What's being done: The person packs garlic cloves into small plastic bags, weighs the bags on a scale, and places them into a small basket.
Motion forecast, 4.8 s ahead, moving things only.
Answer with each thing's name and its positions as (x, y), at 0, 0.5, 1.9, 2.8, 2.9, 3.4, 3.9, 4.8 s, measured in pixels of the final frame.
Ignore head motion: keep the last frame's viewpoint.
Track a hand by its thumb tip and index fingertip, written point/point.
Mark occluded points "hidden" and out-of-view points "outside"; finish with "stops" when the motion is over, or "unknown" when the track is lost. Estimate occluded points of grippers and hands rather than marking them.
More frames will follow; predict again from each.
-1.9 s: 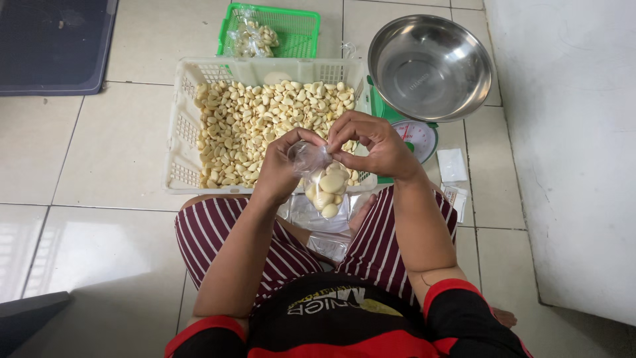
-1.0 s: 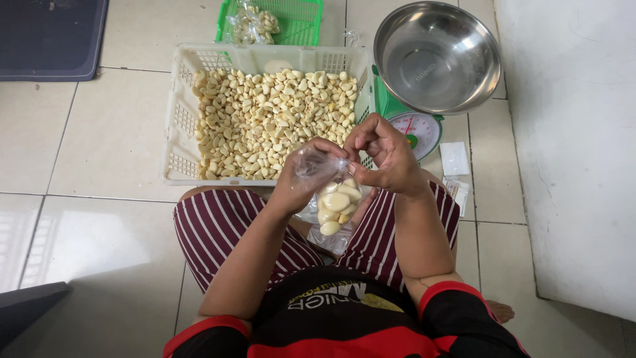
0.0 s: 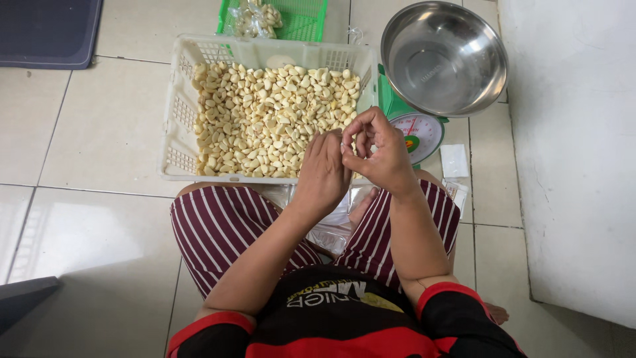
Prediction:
small filled bag of garlic: (342, 176) (350, 178) (347, 175) (351, 166) (348, 165) (338, 165) (324, 156) (318, 136)
left hand: (349, 153)/(344, 148) (353, 164)/(367, 156) (355, 157)/(350, 144) (352, 157)/(350, 148) (346, 153)/(343, 146) (336, 148)/(332, 140) (314, 148)/(325, 140) (320, 152)/(306, 116)
right hand: (342, 151)/(351, 135) (356, 151)/(376, 132) (354, 157)/(345, 137) (359, 146)/(362, 142) (356, 145)/(358, 141) (344, 147)/(342, 143) (321, 151)/(323, 132) (324, 138)/(326, 117)

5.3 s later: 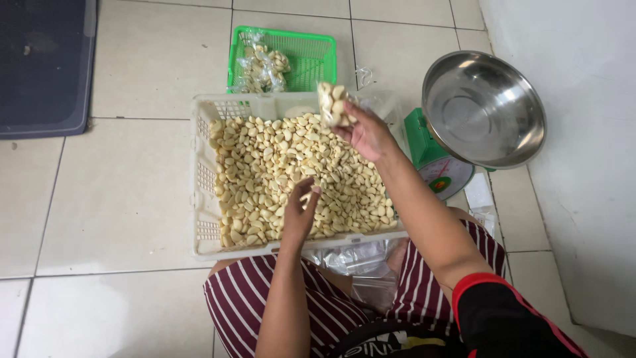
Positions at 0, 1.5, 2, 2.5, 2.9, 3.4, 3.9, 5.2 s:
small filled bag of garlic: (335, 104) (292, 95) (307, 98) hidden hidden hidden hidden hidden
clear plastic bag: hidden hidden hidden (348, 247) (377, 278) (397, 276) (413, 273) (393, 305)
left hand: (321, 189)/(314, 180) (342, 202)/(337, 192) (332, 204)/(333, 197) (380, 237)/(378, 239) (378, 292)/(372, 259) (385, 253)/(384, 255) (413, 266)/(401, 273) (387, 280)/(373, 298)
right hand: (342, 100)/(336, 100) (301, 83)/(300, 87) (365, 245)/(362, 246) (349, 249)/(349, 243) (377, 273)/(373, 268) (405, 255)/(408, 255) (424, 235)/(423, 238) (462, 227)/(462, 238)

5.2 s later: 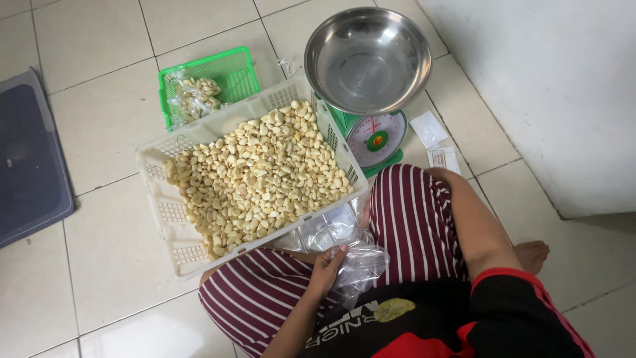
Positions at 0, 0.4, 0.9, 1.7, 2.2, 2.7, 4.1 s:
clear plastic bag: (356, 266) (349, 249) (350, 245) (336, 205) (317, 207) (309, 169) (298, 181)
left hand: (345, 247)/(337, 266) (337, 238)/(341, 243) (340, 239)/(333, 227) (296, 218)/(273, 184) (292, 191)/(287, 192) (214, 317)/(201, 303) (162, 269)/(167, 262)
right hand: (418, 172)/(426, 181) (406, 158)/(410, 160) (346, 207)/(340, 211) (333, 191)/(347, 204) (332, 241)/(290, 181) (318, 165)/(307, 158) (300, 188)/(300, 187)

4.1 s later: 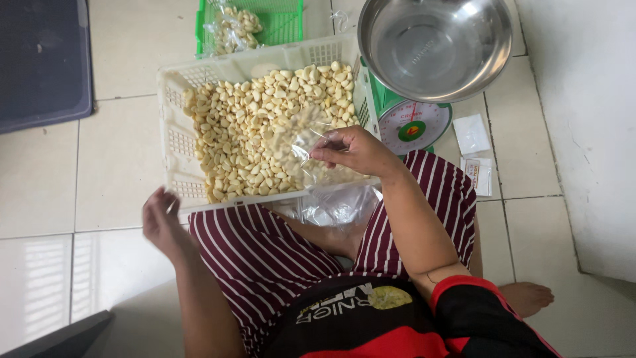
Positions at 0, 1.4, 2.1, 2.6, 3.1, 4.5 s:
clear plastic bag: (313, 147) (297, 160) (307, 140) (294, 158) (296, 157) (292, 161)
left hand: (154, 196)/(160, 191) (293, 179)/(282, 171) (301, 162)/(291, 149) (284, 151)/(264, 143) (285, 156)/(273, 154) (287, 159)/(262, 143)
right hand: (314, 156)/(313, 155) (310, 162)/(296, 137) (304, 143)/(301, 123) (298, 170)/(290, 139) (298, 171)/(288, 133) (304, 173)/(309, 164)

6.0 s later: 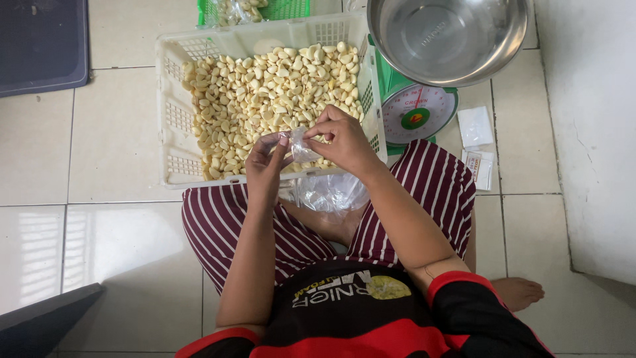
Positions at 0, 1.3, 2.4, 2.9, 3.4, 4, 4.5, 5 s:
clear plastic bag: (301, 146) (297, 145) (276, 128) (276, 128) (283, 130) (284, 129) (276, 128) (288, 132)
handful of peeled garlic cloves: hidden hidden hidden hidden (321, 153) (325, 154) (319, 128) (285, 118)
left hand: (286, 139)/(283, 138) (279, 126)/(285, 114) (247, 118)/(276, 110) (244, 122)/(273, 111) (269, 121)/(278, 114) (267, 119)/(278, 114) (246, 120)/(272, 114) (265, 120)/(287, 118)
right hand: (305, 143)/(305, 135) (302, 155)/(301, 156) (318, 167)/(319, 121) (313, 168)/(321, 143) (312, 169)/(321, 150) (319, 163)/(319, 156) (320, 121)/(313, 116) (279, 123)/(275, 116)

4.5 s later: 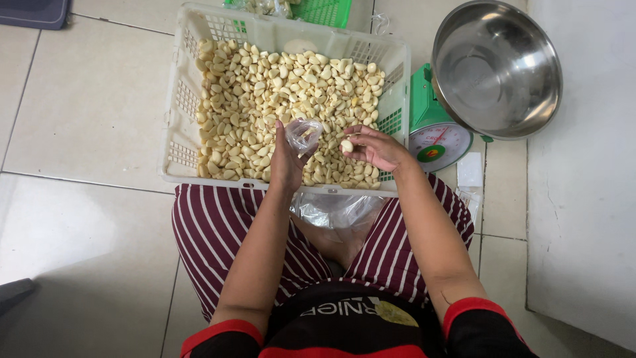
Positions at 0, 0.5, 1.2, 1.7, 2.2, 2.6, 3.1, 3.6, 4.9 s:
clear plastic bag: (303, 136) (314, 143) (318, 144) (313, 138) (318, 135) (321, 137) (319, 142) (326, 137) (310, 126)
handful of peeled garlic cloves: (348, 145) (330, 131) hidden hidden hidden hidden hidden hidden hidden
left hand: (276, 122)/(299, 120) (296, 126)/(313, 127) (311, 127)/(316, 124) (303, 146)/(310, 139) (304, 139)/(311, 130) (307, 138)/(311, 133) (312, 152)/(313, 142) (317, 148)/(319, 131) (306, 140)/(301, 116)
right hand: (351, 139)/(343, 132) (323, 135)/(318, 127) (326, 144)/(324, 138) (322, 135)/(318, 131) (324, 170)/(334, 144) (319, 176)/(332, 141) (332, 178)/(334, 165) (347, 139)/(345, 136) (320, 179)/(329, 156)

